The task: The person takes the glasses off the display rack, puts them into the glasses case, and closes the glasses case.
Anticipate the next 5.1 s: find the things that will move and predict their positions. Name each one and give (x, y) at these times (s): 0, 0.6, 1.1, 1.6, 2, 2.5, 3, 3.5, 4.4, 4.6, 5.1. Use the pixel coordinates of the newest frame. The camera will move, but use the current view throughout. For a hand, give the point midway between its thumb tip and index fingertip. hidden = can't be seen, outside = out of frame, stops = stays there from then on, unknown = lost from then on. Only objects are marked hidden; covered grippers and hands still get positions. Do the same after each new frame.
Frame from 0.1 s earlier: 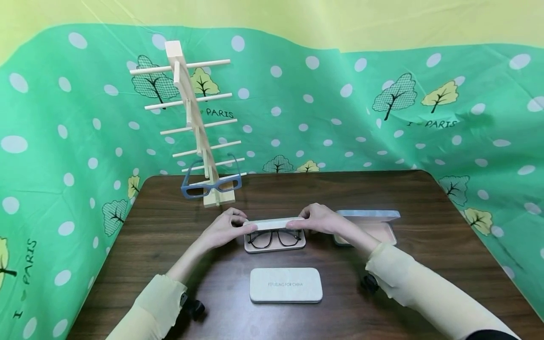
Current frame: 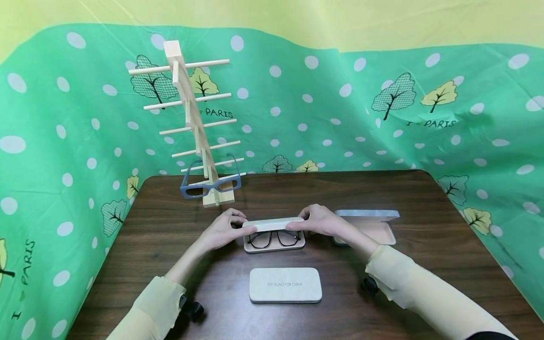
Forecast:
left hand: (259, 226) (258, 225) (258, 231) (258, 233) (258, 232) (259, 235) (259, 236) (257, 232) (225, 209) (215, 206) (187, 197)
right hand: (301, 228) (300, 230) (301, 233) (301, 230) (301, 232) (301, 232) (300, 234) (298, 230) (276, 190) (269, 182) (255, 175)

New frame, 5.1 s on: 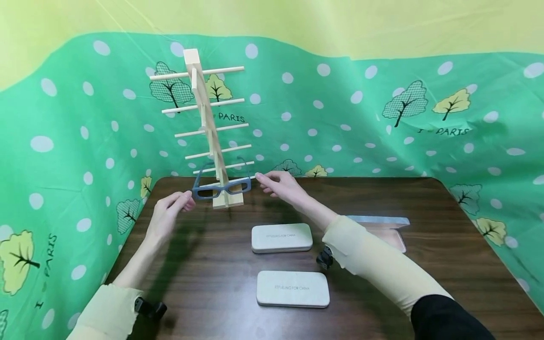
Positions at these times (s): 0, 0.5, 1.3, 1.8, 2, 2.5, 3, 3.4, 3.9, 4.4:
blue-framed glasses: (222, 189) (223, 188) (223, 192) (233, 205) (238, 207) (265, 217) (288, 224) (303, 236) stops
left hand: (199, 198) (199, 188) (203, 191) (210, 202) (216, 206) (242, 210) (265, 214) (279, 224) (283, 226) (284, 221)
right hand: (265, 178) (259, 178) (258, 181) (270, 190) (276, 193) (304, 203) (329, 214) (345, 227) (350, 230) (350, 229)

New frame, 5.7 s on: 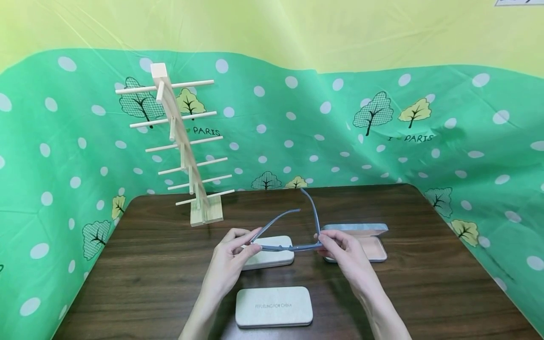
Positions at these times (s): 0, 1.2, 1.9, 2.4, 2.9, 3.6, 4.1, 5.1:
blue-framed glasses: (286, 247) (286, 245) (287, 247) (288, 248) (302, 251) (338, 252) (349, 246) (354, 243)
left hand: (269, 239) (270, 242) (269, 243) (272, 245) (287, 249) (320, 252) (331, 248) (338, 245)
right hand: (328, 235) (326, 230) (319, 242) (321, 244) (335, 247) (369, 250) (379, 244) (386, 242)

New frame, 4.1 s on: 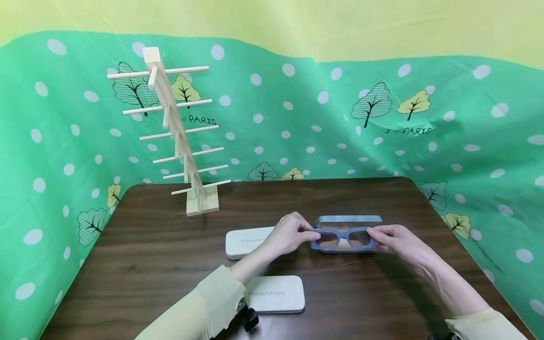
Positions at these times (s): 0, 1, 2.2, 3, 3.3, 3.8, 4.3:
left hand: (326, 239) (332, 237) (332, 225) (335, 219) (335, 220) (333, 222) (328, 223)
right hand: (373, 236) (380, 234) (385, 232) (387, 215) (381, 219) (377, 220) (374, 222)

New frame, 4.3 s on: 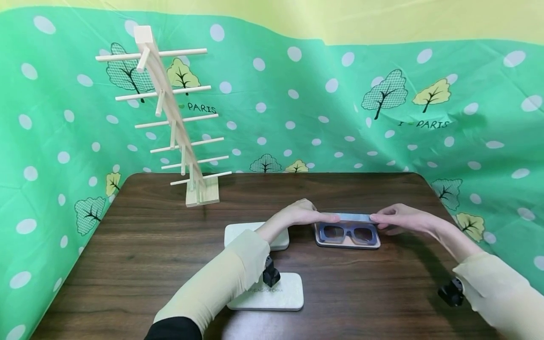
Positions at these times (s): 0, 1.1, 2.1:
left hand: (332, 222) (335, 229) (333, 237)
right hand: (381, 221) (382, 227) (379, 238)

